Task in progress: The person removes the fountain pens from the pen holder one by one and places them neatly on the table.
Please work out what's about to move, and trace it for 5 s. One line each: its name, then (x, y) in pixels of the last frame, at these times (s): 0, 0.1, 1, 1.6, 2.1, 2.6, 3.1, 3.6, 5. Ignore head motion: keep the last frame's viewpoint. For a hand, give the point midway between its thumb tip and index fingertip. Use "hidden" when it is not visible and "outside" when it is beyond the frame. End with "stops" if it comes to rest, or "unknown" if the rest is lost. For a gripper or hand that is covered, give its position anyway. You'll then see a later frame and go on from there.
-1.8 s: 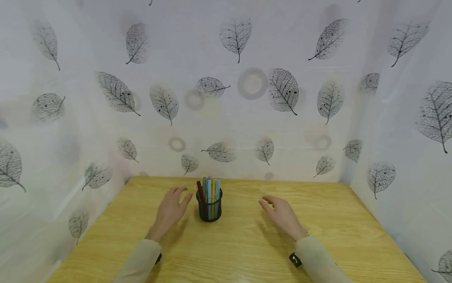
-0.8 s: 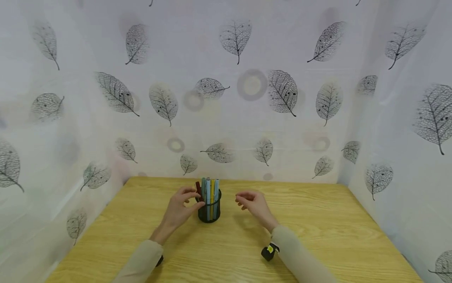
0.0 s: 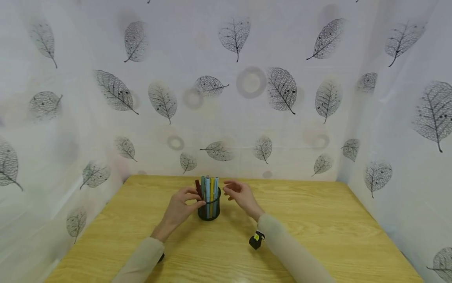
light blue fountain pen: (215, 196) (215, 196) (215, 196) (215, 195) (215, 195) (217, 190) (222, 180) (226, 183) (234, 212)
right hand: (223, 186) (223, 184) (217, 179) (214, 181) (215, 180) (220, 175) (226, 165) (229, 167) (230, 197)

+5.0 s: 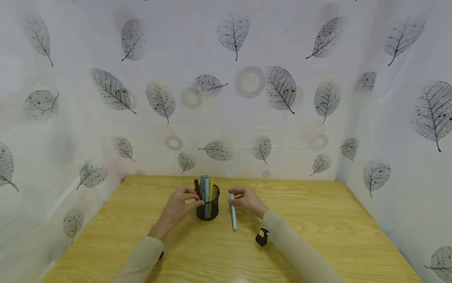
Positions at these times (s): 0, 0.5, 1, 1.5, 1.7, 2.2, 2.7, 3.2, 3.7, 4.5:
right hand: (229, 197) (227, 202) (227, 203) (227, 204) (227, 205) (228, 205) (228, 205) (229, 204) (231, 200) (221, 191)

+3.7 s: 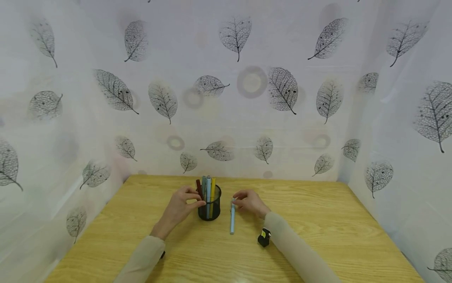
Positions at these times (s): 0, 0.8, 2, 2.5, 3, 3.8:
right hand: (232, 200) (223, 191) (216, 184) (215, 180) (213, 180) (216, 184)

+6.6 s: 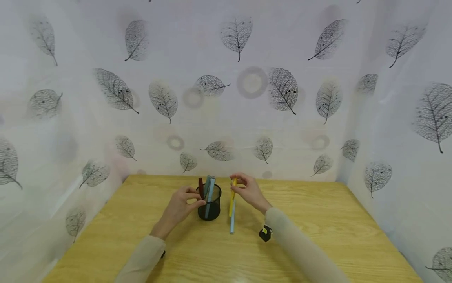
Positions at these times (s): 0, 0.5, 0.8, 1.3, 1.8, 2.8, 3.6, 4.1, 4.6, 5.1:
yellow fountain pen: (232, 197) (238, 202) (240, 205) (245, 214) (244, 216) stops
right hand: (230, 183) (234, 188) (237, 189) (240, 199) (240, 203) (236, 204) (238, 204) (239, 202) (238, 195) (229, 191)

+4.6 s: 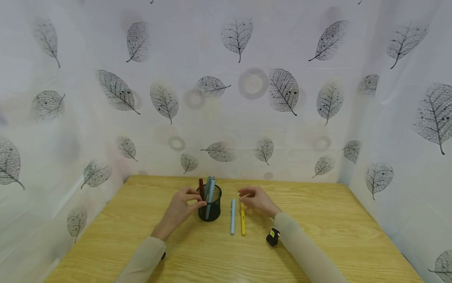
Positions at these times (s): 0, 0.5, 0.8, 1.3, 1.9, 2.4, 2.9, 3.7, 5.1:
light blue fountain pen: (210, 197) (210, 197) (210, 197) (210, 197) (210, 197) (210, 197) (212, 198) (212, 198) (228, 190)
right hand: (239, 196) (230, 192) (224, 191) (219, 188) (215, 182) (212, 182) (213, 186) (216, 181) (231, 173)

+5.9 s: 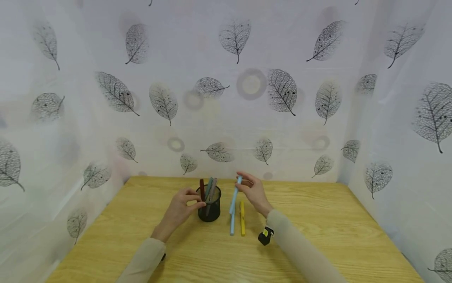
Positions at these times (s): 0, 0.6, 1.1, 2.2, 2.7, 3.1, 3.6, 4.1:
light blue fountain pen: (235, 195) (242, 196) (247, 203) (253, 218) stops
right hand: (236, 179) (242, 180) (244, 187) (248, 206) stops

